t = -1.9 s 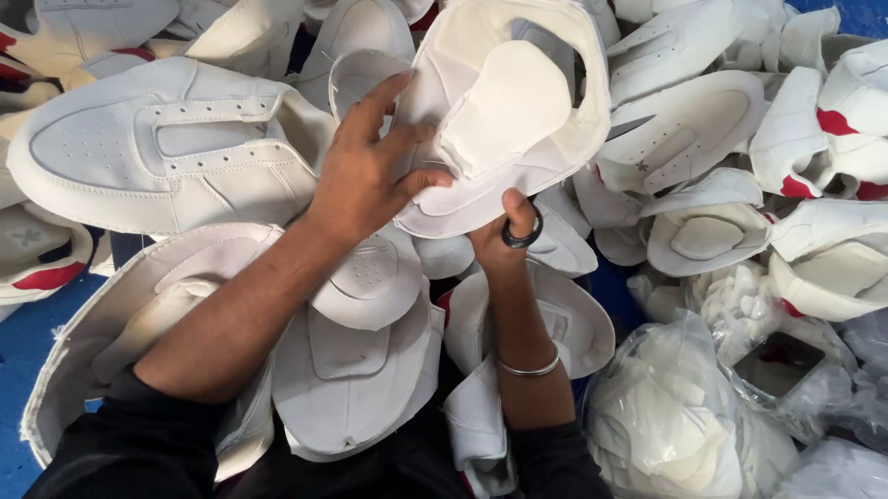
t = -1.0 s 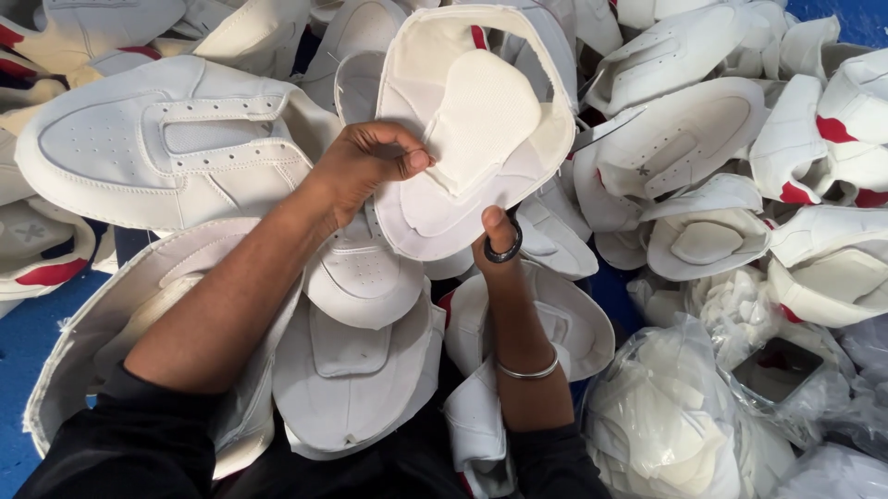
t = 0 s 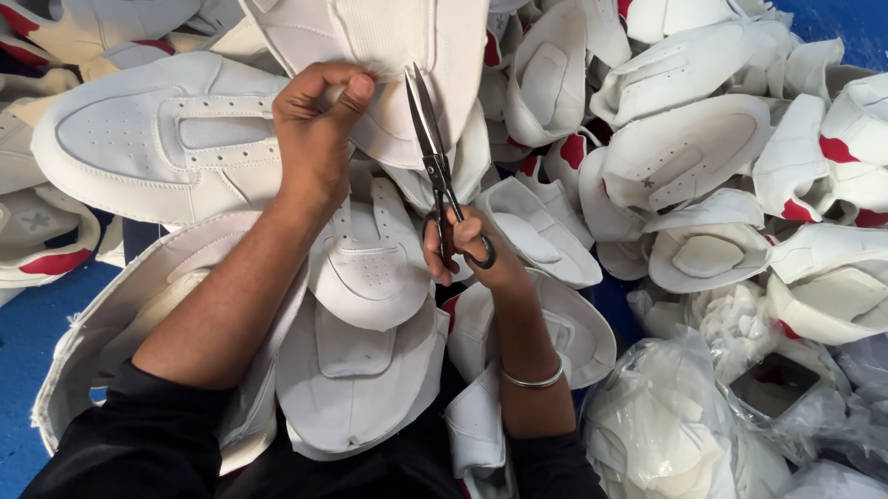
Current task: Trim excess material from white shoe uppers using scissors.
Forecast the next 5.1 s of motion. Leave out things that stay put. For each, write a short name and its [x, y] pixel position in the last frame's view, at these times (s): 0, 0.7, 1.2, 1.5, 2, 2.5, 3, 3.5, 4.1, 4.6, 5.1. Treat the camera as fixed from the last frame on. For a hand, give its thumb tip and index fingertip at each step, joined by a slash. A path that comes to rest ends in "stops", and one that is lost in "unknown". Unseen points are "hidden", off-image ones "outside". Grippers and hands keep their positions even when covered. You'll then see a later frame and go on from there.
black-handled scissors: [437, 166] [453, 164] [433, 175] [431, 175] [427, 178] [555, 157] [628, 250] [612, 214] [546, 178] [494, 145] [489, 155]
white shoe upper with red heel: [388, 55] [402, 59] [415, 67] [410, 68] [403, 65] [436, 86] [524, 142] [489, 149] [424, 97] [368, 79] [358, 79]
left hand: [371, 83]/[369, 81] [382, 87]/[382, 87] [382, 90]/[381, 86] [373, 83]/[373, 85] [357, 78]/[359, 79] [387, 96]/[394, 88] [433, 147]/[441, 124] [412, 125]/[429, 109] [327, 92]/[348, 61] [253, 63]/[272, 13] [242, 57]/[261, 3]
right hand: [471, 221]/[434, 245] [525, 217]/[451, 244] [508, 221]/[457, 254] [506, 219]/[454, 253] [489, 233]/[449, 257] [500, 214]/[486, 190] [539, 199]/[590, 176] [558, 187]/[555, 176] [513, 175]/[511, 178] [466, 186]/[497, 197] [467, 198]/[481, 203]

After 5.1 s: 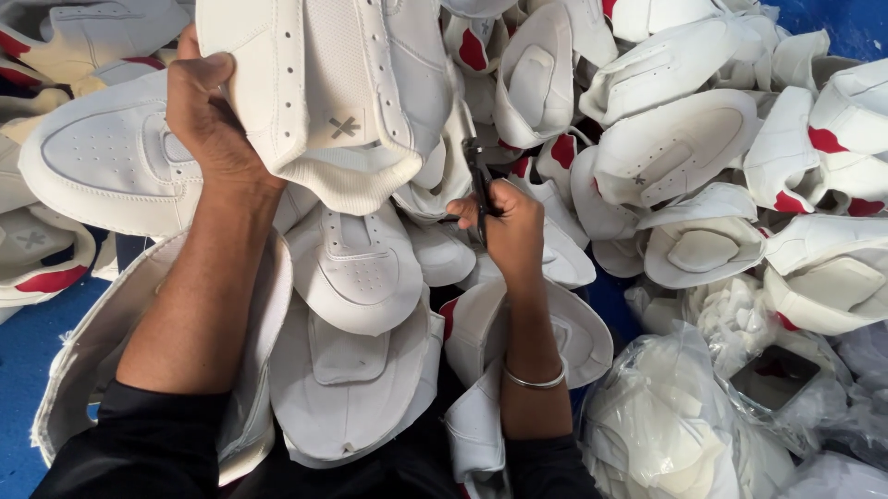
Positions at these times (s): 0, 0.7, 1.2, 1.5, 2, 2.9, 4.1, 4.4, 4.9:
black-handled scissors: [472, 155] [572, 145] [704, 269] [633, 187] [578, 146] [546, 154] [451, 163] [453, 165] [459, 163]
white shoe upper with red heel: [330, 83] [448, 188] [830, 142] [639, 191] stops
white shoe upper with red heel: [437, 166] [437, 166] [437, 166] [437, 166] [440, 94] [424, 108] [356, 72] [361, 76] [369, 79]
left hand: [217, 65]/[235, 12] [358, 100]/[379, 109] [379, 127]/[378, 111] [360, 166]/[409, 130] [360, 105]/[350, 113] [399, 159]/[380, 89] [324, 112]/[313, 56] [328, 114]/[319, 52] [331, 117]/[324, 55]
right hand: [452, 199]/[466, 203] [523, 201]/[502, 165] [741, 262]/[738, 238] [631, 177]/[611, 177] [529, 171]/[512, 180] [476, 188]/[487, 184] [446, 199]/[481, 197] [449, 199]/[484, 207] [438, 214]/[487, 206]

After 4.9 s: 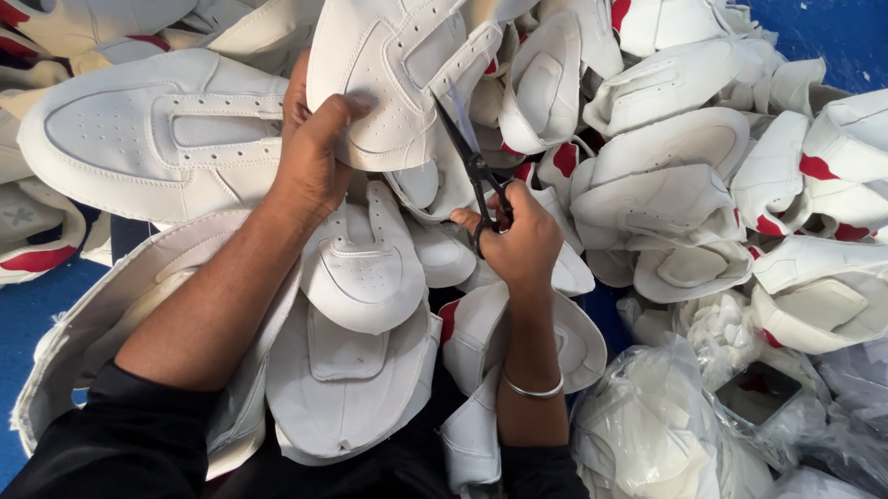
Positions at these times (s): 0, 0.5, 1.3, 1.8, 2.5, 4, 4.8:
black-handled scissors: [475, 165] [471, 166] [552, 171] [596, 181] [553, 195] [429, 184] [443, 171]
white shoe upper with red heel: [395, 75] [417, 86] [509, 96] [515, 123] [479, 117] [393, 67] [421, 82]
left hand: [355, 109]/[352, 47] [369, 123]/[378, 61] [434, 184]/[458, 182] [466, 229]/[458, 223] [441, 171]/[437, 150] [364, 85]/[361, 70] [379, 94]/[380, 88]
right hand: [450, 215]/[499, 210] [453, 204]/[495, 208] [522, 192]/[489, 195] [511, 214]/[512, 199] [472, 218]/[490, 175] [431, 224]/[464, 223] [445, 208]/[475, 218]

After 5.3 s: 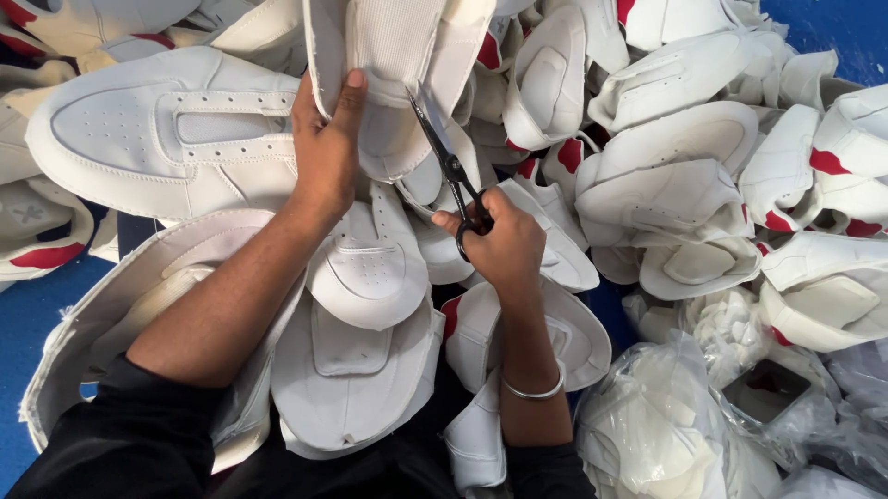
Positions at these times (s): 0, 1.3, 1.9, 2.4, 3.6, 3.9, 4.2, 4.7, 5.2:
black-handled scissors: [451, 166] [528, 144] [613, 176] [607, 189] [599, 187] [596, 186] [595, 180] stops
white shoe upper with red heel: [395, 67] [418, 76] [490, 141] [465, 123] [449, 123] [432, 136] [434, 153] [436, 152] [445, 155]
left hand: [358, 77]/[353, 61] [375, 87]/[363, 76] [398, 128]/[433, 112] [368, 77]/[368, 54] [356, 71]/[380, 62] [346, 57]/[361, 51] [346, 57]/[360, 90] [368, 70]/[381, 91] [352, 58]/[388, 77]
right hand: [433, 219]/[483, 224] [495, 197]/[498, 205] [611, 209]/[537, 192] [549, 205]/[528, 182] [505, 212]/[515, 177] [499, 221]/[515, 177] [507, 215]/[519, 179] [510, 205]/[521, 172] [516, 208]/[523, 170]

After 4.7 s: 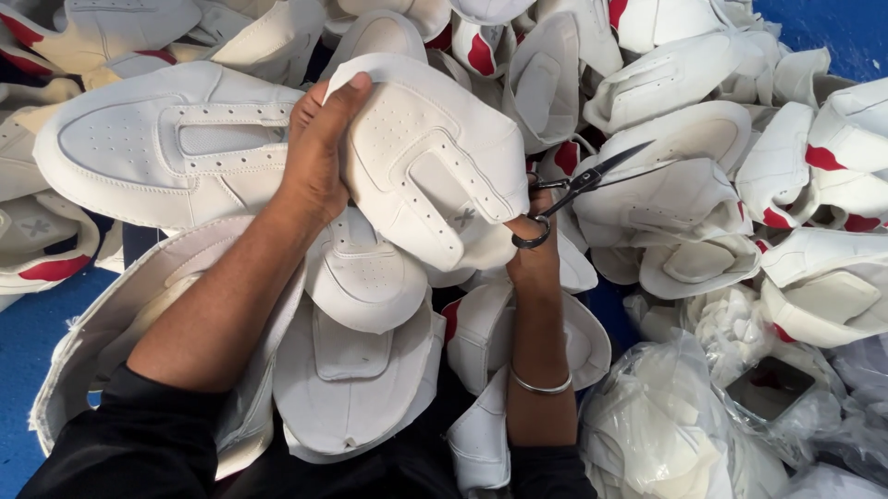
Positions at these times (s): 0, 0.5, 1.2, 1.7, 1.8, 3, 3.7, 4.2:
black-handled scissors: [584, 182] [586, 180] [593, 183] [597, 193] [610, 205] [611, 195] stops
white shoe upper with red heel: [430, 159] [438, 162] [443, 164] [458, 139] [500, 118] [482, 138] stops
left hand: [361, 82]/[375, 101] [345, 71]/[381, 88] [378, 99]/[400, 97] [343, 78]/[401, 86] [439, 157]/[434, 121] [401, 151]/[417, 133] stops
right hand: [504, 209]/[514, 177] [511, 212]/[517, 174] [524, 204]/[522, 174] [545, 197]/[532, 171] [545, 196]/[533, 171] [530, 210]/[547, 183] stops

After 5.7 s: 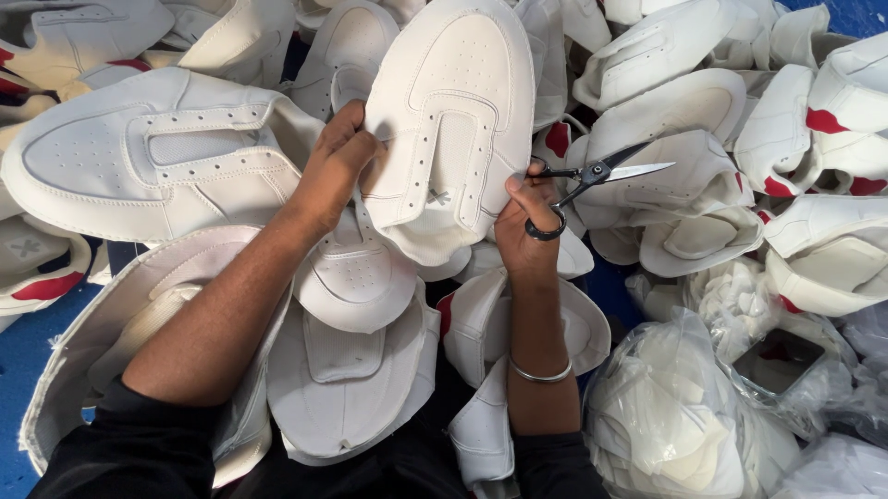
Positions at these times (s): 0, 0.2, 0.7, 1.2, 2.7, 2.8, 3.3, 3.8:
black-handled scissors: [594, 173] [592, 159] [705, 266] [536, 120] [590, 164] [592, 166] [489, 151] [444, 164]
white shoe upper with red heel: [448, 128] [450, 140] [827, 130] [732, 147] stops
white shoe upper with grey logo: [358, 106] [358, 106] [358, 106] [401, 140] [460, 122] [463, 120] [364, 72] [350, 72]
left hand: [375, 142]/[389, 132] [375, 139]/[384, 107] [361, 115]/[363, 103] [368, 178]/[373, 170] [425, 181]/[420, 116] [433, 208]/[427, 127] [374, 134]/[355, 72] [364, 131]/[348, 76]
right hand: [518, 185]/[531, 167] [529, 188]/[537, 177] [739, 229]/[735, 209] [504, 164]/[490, 184] [501, 190]/[510, 174] [498, 187]/[511, 177] [466, 190]/[475, 199] [435, 210]/[476, 223]

